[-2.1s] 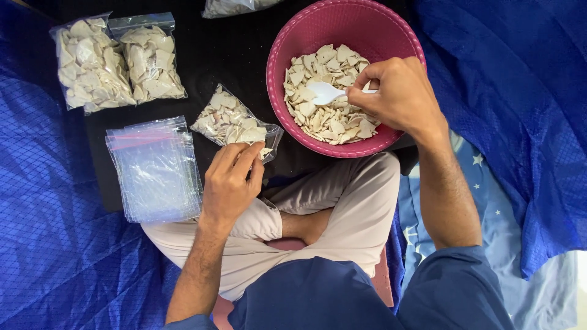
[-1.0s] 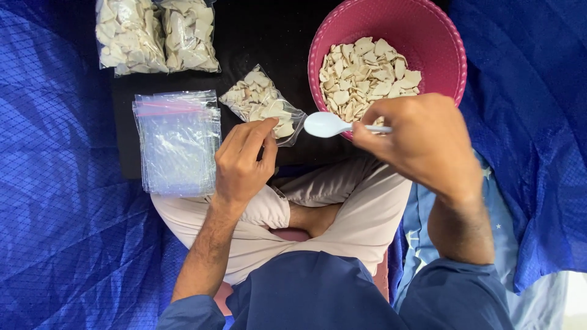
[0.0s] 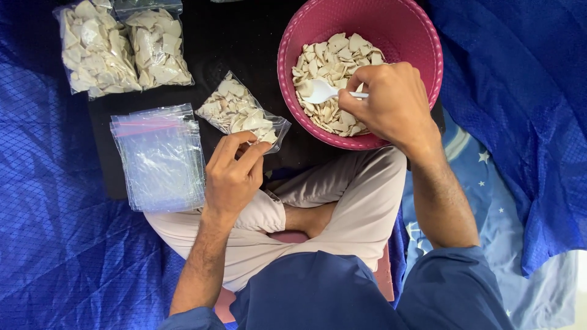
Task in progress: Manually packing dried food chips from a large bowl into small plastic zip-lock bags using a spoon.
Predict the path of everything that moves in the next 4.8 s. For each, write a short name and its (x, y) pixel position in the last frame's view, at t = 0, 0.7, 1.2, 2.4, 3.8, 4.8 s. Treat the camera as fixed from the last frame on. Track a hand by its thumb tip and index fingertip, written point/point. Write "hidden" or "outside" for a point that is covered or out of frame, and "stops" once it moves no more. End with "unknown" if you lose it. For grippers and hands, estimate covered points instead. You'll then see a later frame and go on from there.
white plastic spoon: (336, 93) (311, 150) (384, 98) (355, 117) (376, 116) (364, 120)
left hand: (256, 141)/(267, 149) (249, 144)/(258, 130) (250, 147)/(260, 133) (251, 150)/(261, 136) stops
right hand: (347, 95)/(355, 96) (325, 149)/(332, 145) (400, 99)/(409, 92) (372, 118)/(373, 116) (389, 121)/(397, 113) (378, 123)/(380, 119)

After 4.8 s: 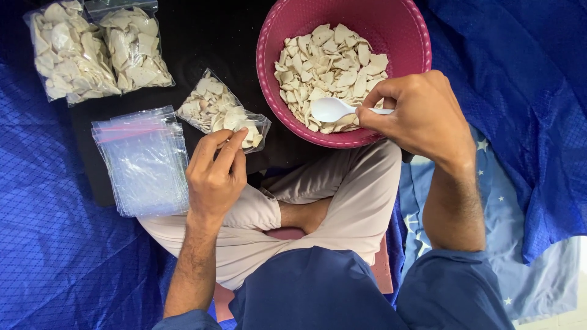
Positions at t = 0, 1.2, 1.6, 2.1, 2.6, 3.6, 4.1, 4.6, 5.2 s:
white plastic spoon: (353, 110) (342, 110) (305, 147) (369, 87) (349, 93) (273, 133) (356, 87) (326, 96) (338, 115)
left hand: (235, 146)/(244, 130) (232, 146)/(240, 132) (229, 143)/(238, 129) (230, 145)/(237, 131) (234, 144)/(244, 129) (227, 142)/(233, 126) (231, 144)/(240, 129) stops
right hand: (367, 113)/(369, 109) (356, 109)/(359, 109) (319, 145)/(325, 142) (385, 90)/(391, 78) (363, 101)/(368, 94) (286, 131)/(300, 128) (369, 93)/(375, 83) (341, 100)/(343, 93) (359, 115)/(356, 111)

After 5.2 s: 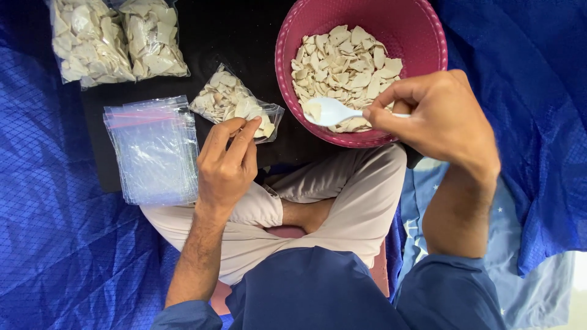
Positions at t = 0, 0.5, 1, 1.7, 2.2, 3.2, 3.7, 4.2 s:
white plastic spoon: (358, 113) (296, 128) (418, 74) (386, 92) (387, 82) (356, 91) (314, 139) (366, 108)
right hand: (379, 113)/(376, 109) (307, 131)/(318, 128) (433, 79)/(441, 74) (402, 95)/(405, 90) (400, 83)/(411, 80) (372, 91)/(378, 92) (326, 140)/(328, 137) (377, 112)/(385, 104)

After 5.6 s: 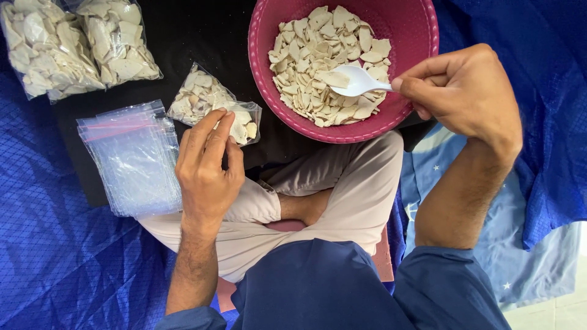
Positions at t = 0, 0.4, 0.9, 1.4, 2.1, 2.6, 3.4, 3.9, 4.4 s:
white plastic spoon: (385, 86) (312, 118) (278, 125) (279, 140) (256, 125) (300, 122) (377, 77) (355, 76) (362, 95)
left hand: (228, 140)/(231, 114) (224, 137)/(227, 110) (219, 134)/(221, 108) (219, 135)/(220, 107) (220, 137)/(223, 112) (223, 139)/(227, 113) (237, 139)/(243, 114) (237, 139)/(242, 114) (234, 137)/(238, 111)
right hand: (401, 86)/(400, 87) (333, 117)/(327, 109) (291, 126)/(293, 119) (289, 144)/(291, 140) (267, 134)/(264, 126) (311, 132)/(310, 120) (397, 76)/(391, 67) (374, 75)/(369, 68) (387, 94)/(382, 85)

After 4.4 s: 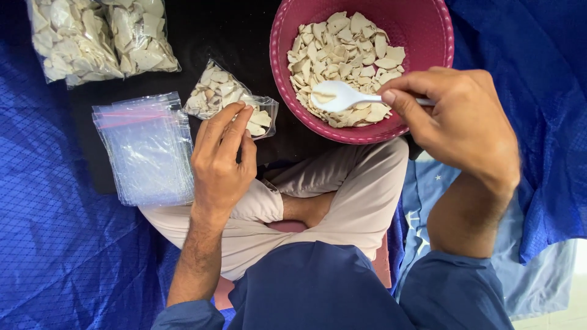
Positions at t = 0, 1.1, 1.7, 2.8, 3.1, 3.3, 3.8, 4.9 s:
white plastic spoon: (372, 98) (364, 75) (375, 83) (351, 68) (367, 74) (373, 83) (352, 78) (382, 77)
right hand: (397, 98)/(392, 89) (378, 75)/(378, 68) (399, 79)/(397, 71) (366, 65)/(366, 62) (388, 70)/(382, 66) (392, 81)/(391, 72) (368, 76)/(361, 71) (401, 78)/(402, 63)

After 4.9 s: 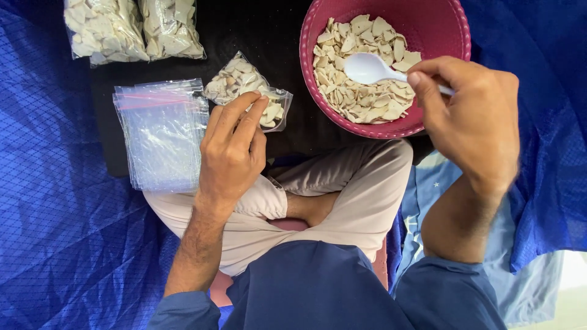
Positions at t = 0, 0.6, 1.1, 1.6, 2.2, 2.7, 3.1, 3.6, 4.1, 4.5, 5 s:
white plastic spoon: (401, 77) (404, 62) stops
small open zip-lock bag of chips: (247, 92) (251, 121) (262, 80) (260, 67) (257, 70) (251, 72) (245, 71) (243, 73) (238, 68) (230, 59) (237, 66)
left hand: (253, 123)/(266, 99) (230, 114)/(243, 86) (241, 95)/(254, 76) (251, 84)/(249, 66) (257, 91)/(249, 55) (244, 85)/(231, 40) (240, 85)/(235, 46) (212, 77)/(224, 50) (208, 68)/(204, 31) (239, 80)/(231, 58) (247, 94)/(233, 59)
right hand: (418, 79)/(420, 66) (278, 178)/(311, 102) (258, 118)/(262, 91) (259, 92)/(264, 60) (255, 88)/(258, 50) (263, 77)/(257, 62) (252, 81)/(255, 66) (251, 83)/(248, 55) (244, 99)/(247, 65) (244, 92)/(250, 42) (247, 93)/(253, 48)

